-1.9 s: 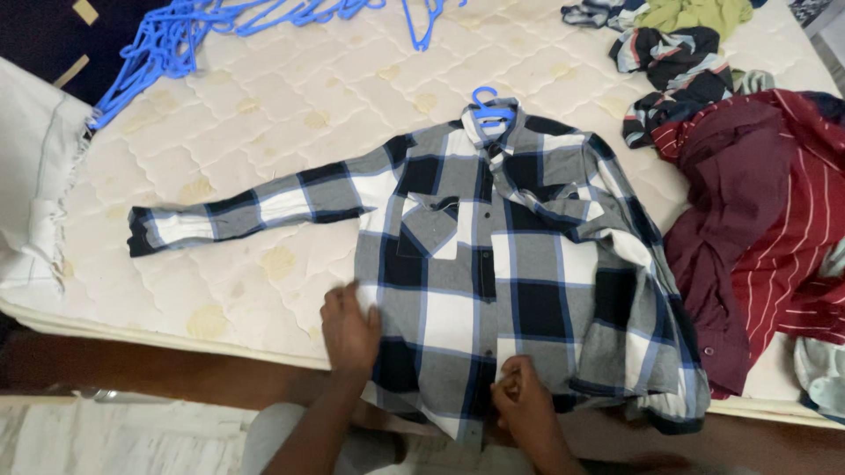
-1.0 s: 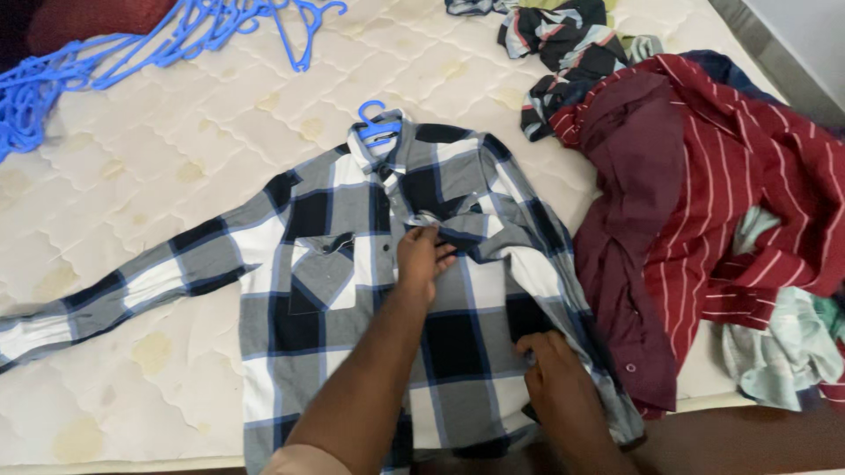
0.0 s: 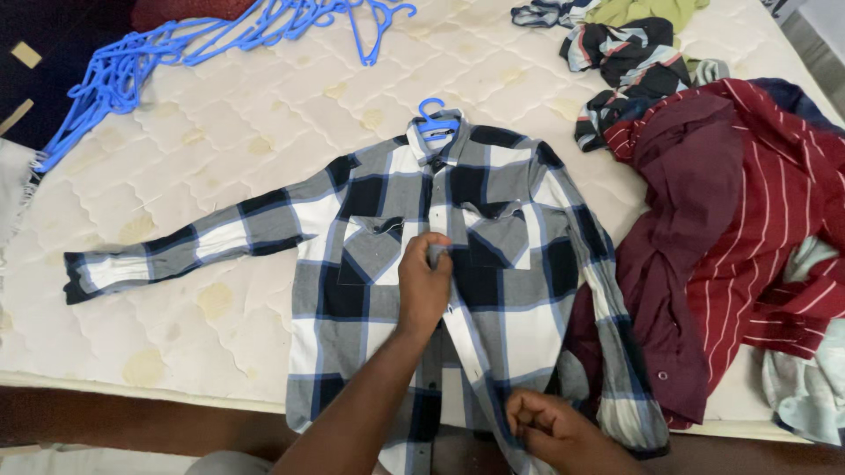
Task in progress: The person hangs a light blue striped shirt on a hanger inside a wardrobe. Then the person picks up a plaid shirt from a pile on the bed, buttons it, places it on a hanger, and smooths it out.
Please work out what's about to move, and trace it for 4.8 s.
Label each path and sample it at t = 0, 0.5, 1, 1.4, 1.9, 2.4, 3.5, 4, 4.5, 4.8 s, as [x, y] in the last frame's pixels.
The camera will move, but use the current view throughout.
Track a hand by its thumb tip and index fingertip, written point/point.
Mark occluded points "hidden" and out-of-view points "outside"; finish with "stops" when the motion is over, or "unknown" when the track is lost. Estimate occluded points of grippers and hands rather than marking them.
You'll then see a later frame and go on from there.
black, white and grey plaid shirt: [442, 277] [443, 279] [445, 280] [444, 273] [447, 285] [455, 283] stops
left hand: [450, 257]/[449, 243] [458, 322]/[441, 300] [442, 345]/[428, 348] [435, 205]/[431, 194] [437, 214]/[433, 217] [446, 218]/[443, 223] stops
right hand: [522, 442]/[514, 434] [481, 466]/[467, 454] [487, 422]/[478, 412] [451, 234]/[453, 232] [441, 230]/[453, 222] [449, 214]/[449, 222] [451, 223]/[452, 224] stops

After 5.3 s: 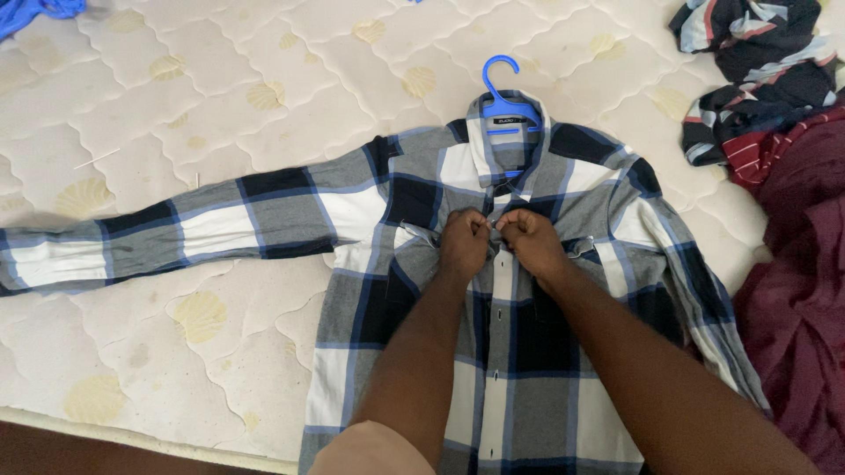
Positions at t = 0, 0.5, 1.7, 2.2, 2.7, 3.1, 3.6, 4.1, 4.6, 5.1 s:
left hand: [485, 226]/[484, 226] [486, 225]/[486, 212] [492, 269]/[491, 267] [493, 273]/[494, 268] [494, 275]/[493, 271] stops
right hand: [502, 227]/[496, 229] [507, 227]/[502, 220] [508, 279]/[522, 277] [511, 278]/[509, 279] [511, 278]/[504, 277] [508, 281]/[505, 279] [508, 279]/[504, 278] [506, 275]/[505, 274] stops

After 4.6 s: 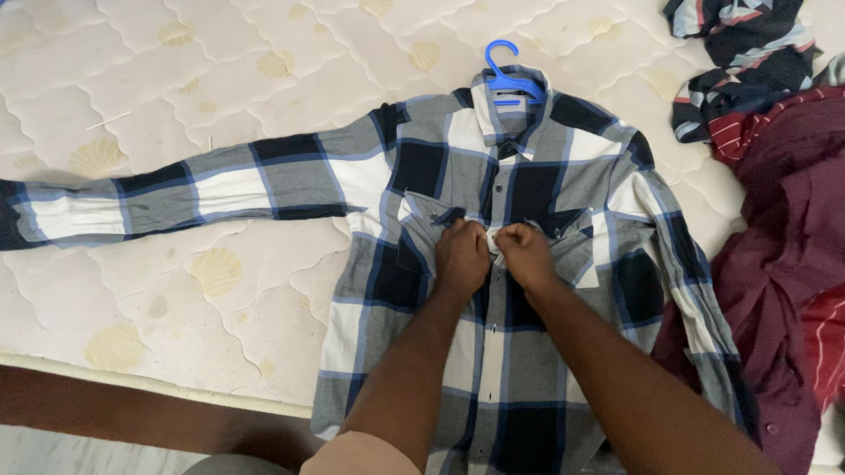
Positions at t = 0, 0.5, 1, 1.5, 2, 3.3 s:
left hand: [483, 235]/[481, 238] [484, 237]/[482, 237] [479, 238]/[483, 229] [503, 282]/[495, 270] [487, 273]/[482, 271] [494, 269]/[489, 269]
right hand: [497, 236]/[494, 238] [499, 237]/[493, 240] [498, 241]/[503, 235] [513, 267]/[525, 277] [503, 281]/[503, 285] [521, 265]/[520, 271]

